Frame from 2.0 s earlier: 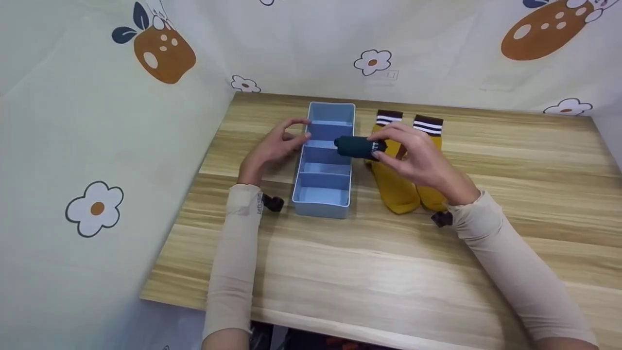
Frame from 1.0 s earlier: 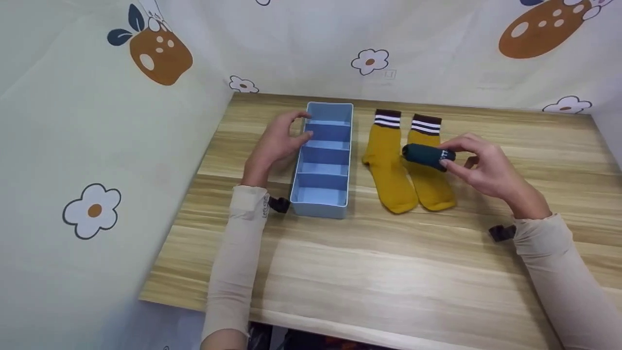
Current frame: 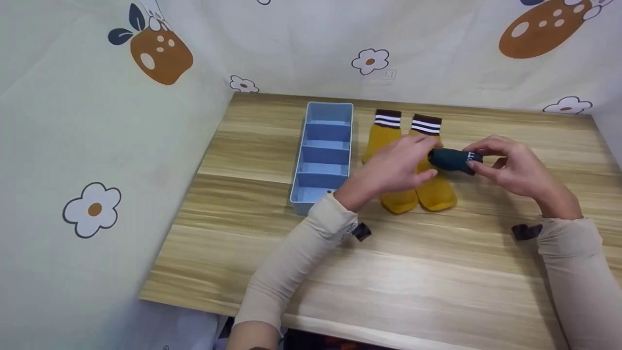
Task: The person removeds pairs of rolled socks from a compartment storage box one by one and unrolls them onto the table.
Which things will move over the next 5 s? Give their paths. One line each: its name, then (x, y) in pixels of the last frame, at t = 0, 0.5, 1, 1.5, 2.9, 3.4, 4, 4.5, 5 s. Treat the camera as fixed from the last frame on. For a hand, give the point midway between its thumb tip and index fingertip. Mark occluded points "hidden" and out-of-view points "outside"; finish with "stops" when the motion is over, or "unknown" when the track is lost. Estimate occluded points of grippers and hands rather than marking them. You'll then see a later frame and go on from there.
dark green ankle sock: (454, 160) (461, 165) (469, 166) (464, 168) (470, 169) (469, 169) (467, 168) stops
left hand: (436, 165) (449, 166) (451, 168) (446, 170) (448, 186) stops
right hand: (462, 163) (470, 165) (474, 162) (472, 164) (464, 169) (468, 157) (466, 155) (466, 150) (466, 138)

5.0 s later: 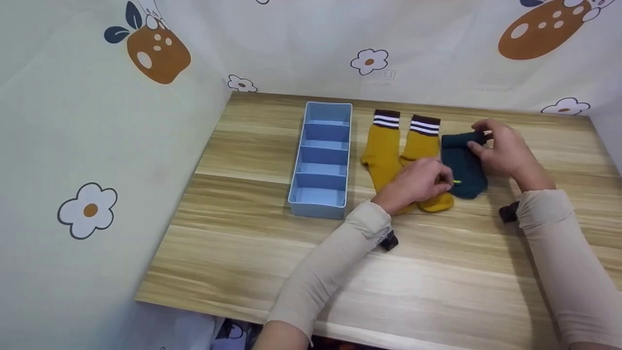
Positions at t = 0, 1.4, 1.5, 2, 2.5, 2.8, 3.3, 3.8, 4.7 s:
left hand: (447, 190) (450, 196) (451, 196) (451, 197) (450, 196) (450, 197) (454, 194) (465, 186) (459, 191)

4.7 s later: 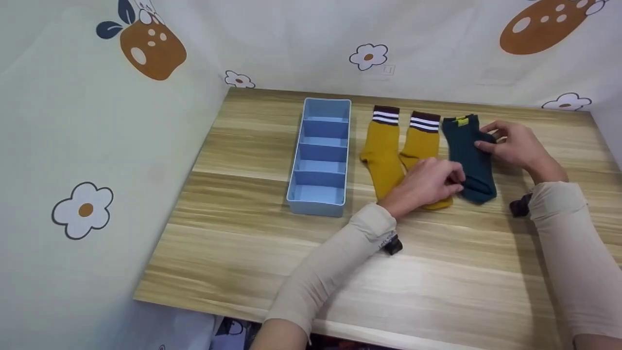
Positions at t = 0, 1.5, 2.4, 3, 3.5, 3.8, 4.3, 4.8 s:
dark green ankle sock: (473, 157) (482, 155) (501, 157) (503, 153) stops
right hand: (473, 141) (487, 136) (508, 137) (512, 145) unknown

